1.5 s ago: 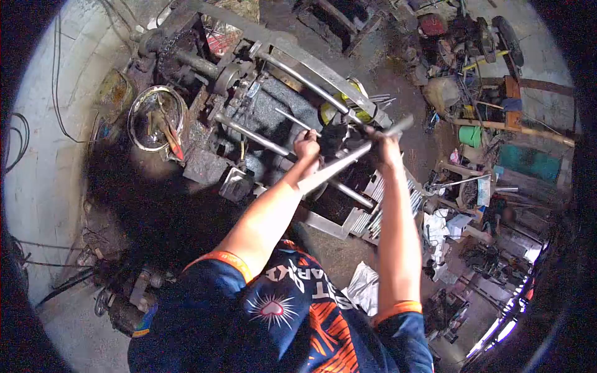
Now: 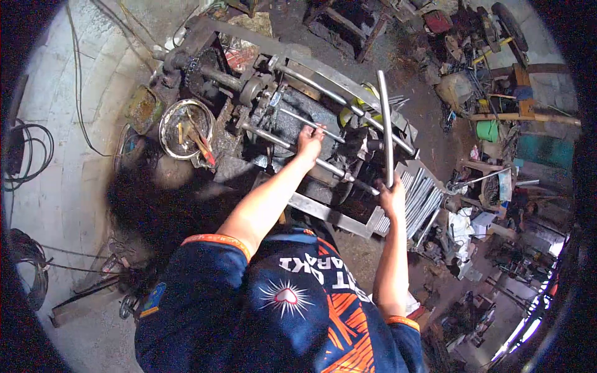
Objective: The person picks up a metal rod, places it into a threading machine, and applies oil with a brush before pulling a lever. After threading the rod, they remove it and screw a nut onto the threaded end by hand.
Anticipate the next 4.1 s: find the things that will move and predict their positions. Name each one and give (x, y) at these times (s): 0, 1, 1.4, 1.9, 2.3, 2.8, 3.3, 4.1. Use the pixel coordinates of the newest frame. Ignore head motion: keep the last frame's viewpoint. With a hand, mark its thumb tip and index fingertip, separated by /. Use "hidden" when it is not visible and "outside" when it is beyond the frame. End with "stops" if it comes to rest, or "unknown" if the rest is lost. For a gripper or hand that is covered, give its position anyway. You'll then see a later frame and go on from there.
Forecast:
threaded steel rod: (314, 126) (466, 165) (459, 167) (489, 149) (512, 183) (490, 225) (442, 217) (406, 211)
sliding clamp with long steel T-handle: (386, 129) (377, 141) (373, 147) stops
left hand: (322, 128)/(323, 125) (440, 142)/(442, 131) (44, 165)/outside (436, 135)/(420, 75) (477, 126)/(473, 115) (494, 217)/(490, 207) (432, 220)/(428, 218) (420, 214)/(420, 210)
right hand: (377, 183)/(384, 177) (472, 170)/(464, 148) (478, 193)/(476, 170) (479, 149)/(459, 113) (516, 245)/(528, 178) (490, 267)/(500, 262) (428, 225)/(430, 220) (400, 211)/(400, 209)

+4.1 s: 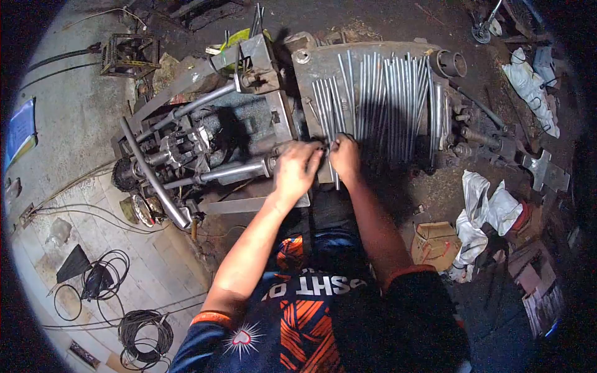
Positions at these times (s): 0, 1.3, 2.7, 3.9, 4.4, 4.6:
threaded steel rod: (331, 145) (346, 131) hidden hidden hidden hidden
plain steel rod: hidden hidden (188, 272) (85, 291) (80, 287) (102, 271)
left hand: (319, 153)/(317, 146) (313, 172)/(311, 162) (84, 304)/(80, 273) (78, 270)/(73, 272) (69, 262)/(65, 265) (80, 262)/(75, 262)
right hand: (335, 144)/(336, 140) (383, 124)/(382, 119) (245, 309)/(242, 305) (85, 343)/(79, 334) (83, 361)/(78, 345) (103, 303)/(94, 286)

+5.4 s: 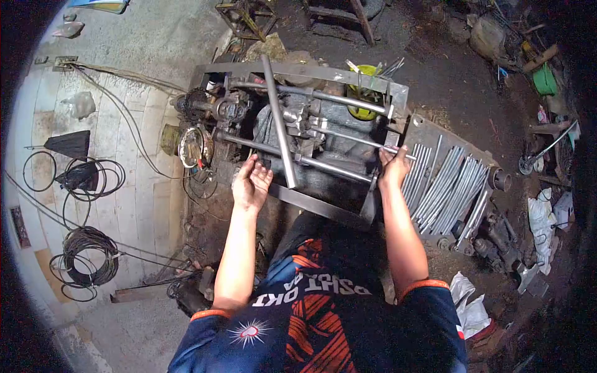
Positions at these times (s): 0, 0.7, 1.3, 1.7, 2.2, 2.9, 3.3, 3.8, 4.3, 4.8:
plain steel rod: (362, 142) (323, 129) (295, 127) (305, 121) (301, 124) stops
sliding clamp with long steel T-handle: (278, 121) (278, 121) (274, 114) (289, 111) (241, 120) (267, 115) (272, 111) (274, 111) (280, 112) (295, 110)
left hand: (249, 161)/(253, 155) (283, 128)/(282, 121) (279, 131)/(278, 126) (288, 126)/(287, 124) (284, 123)/(282, 120) (281, 135)/(277, 127) (286, 153)/(277, 149) (253, 147)/(251, 146) (245, 131)/(245, 131) (244, 129)/(247, 128)
right hand: (406, 146)/(392, 148) (339, 127)/(335, 128) (276, 119)/(262, 110) (290, 120)/(298, 101) (219, 186)/(226, 185) (285, 134)/(279, 124) (261, 97)/(263, 84) (281, 70)/(297, 64) (300, 75)/(315, 75) (278, 94)/(295, 91)

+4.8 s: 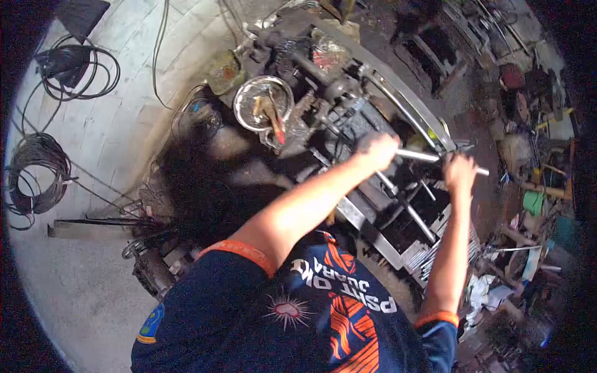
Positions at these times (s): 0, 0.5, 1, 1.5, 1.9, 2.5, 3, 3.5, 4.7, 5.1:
sliding clamp with long steel T-handle: (424, 158) (429, 172) stops
long red-handled brush: hidden (272, 112) (289, 97) (383, 128) (401, 124) (409, 125) (413, 210) (376, 171) (380, 162) (378, 161)
short yellow-handled brush: hidden (253, 97) (253, 99) (353, 114) hidden hidden hidden (381, 133) stops
left hand: (388, 150)/(387, 147) (258, 108)/(255, 106) (255, 111)/(252, 105) (349, 120)/(352, 110) (384, 126)/(382, 124) (383, 135)/(379, 128) (376, 134)/(379, 132) (376, 133)/(380, 132) stops
right hand: (448, 155)/(453, 158) (278, 114)/(291, 117) (312, 121)/(313, 114) (391, 163)/(396, 149) (405, 166)/(412, 154) (406, 165)/(414, 158) (400, 230)/(395, 223) (368, 192)/(372, 189) (366, 183)/(370, 182) (362, 181)/(364, 180)

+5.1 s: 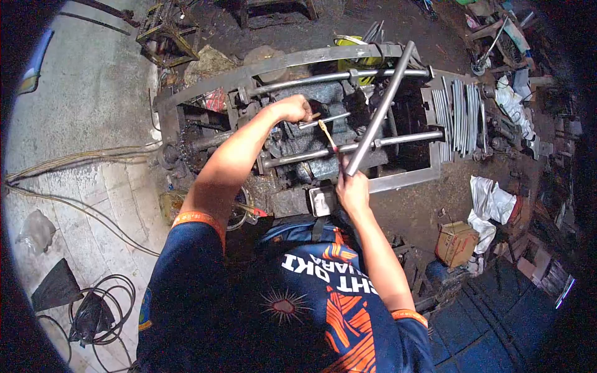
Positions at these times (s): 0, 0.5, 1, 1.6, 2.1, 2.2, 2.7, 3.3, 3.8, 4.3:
sliding clamp with long steel T-handle: (382, 108) (382, 108) (382, 108) (382, 108) (382, 108) (382, 108) (382, 108) (382, 108) (382, 108) (357, 101)
long red-handled brush: (335, 147) (321, 149) (323, 146) (334, 143) (319, 163) (318, 155) (335, 146) (248, 195) (242, 202) (242, 202)
short yellow-handled brush: (312, 117) (309, 115) (308, 115) (309, 115) (308, 115) (308, 115) (310, 109) (221, 211) (227, 210) (227, 210)
left hand: (310, 120)/(309, 119) (304, 115)/(305, 116) (303, 115)/(305, 117) (305, 115)/(302, 116) (306, 114)/(300, 114) (306, 114)/(300, 114) (305, 118)/(302, 117) (219, 219)/(215, 216) (252, 238)/(250, 236) (354, 213)/(356, 222)
right hand: (341, 175)/(341, 172) (333, 177)/(328, 155) (335, 178)/(334, 157) (343, 175)/(345, 172) (334, 186)/(332, 171) (334, 185)/(330, 164) (350, 179)/(348, 166) (253, 214)/(248, 202) (383, 168)/(382, 159) (356, 116)/(358, 91)

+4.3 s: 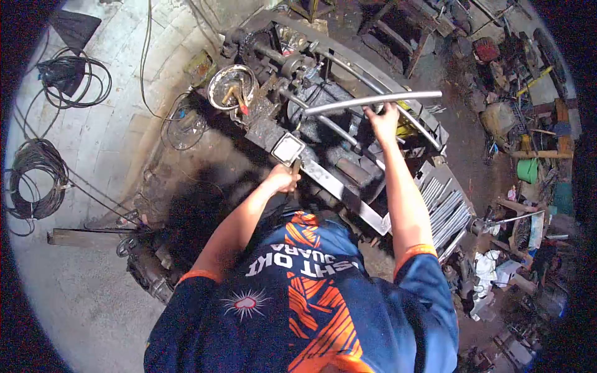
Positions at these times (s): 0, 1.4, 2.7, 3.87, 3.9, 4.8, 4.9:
sliding clamp with long steel T-handle: (373, 100) (364, 106) (363, 102) (359, 104) stops
left hand: (300, 176)/(295, 183) (278, 72)/(277, 74) (279, 73)/(272, 72) (272, 72)/(267, 74) (270, 71)/(266, 73) (278, 79)/(270, 77) (277, 80)/(269, 78)
right hand: (365, 109)/(380, 100) (362, 99)/(374, 95) (363, 93)/(372, 91) (357, 95)/(369, 91) (356, 95)/(369, 90) (355, 102)/(364, 97) (356, 102)/(364, 97)

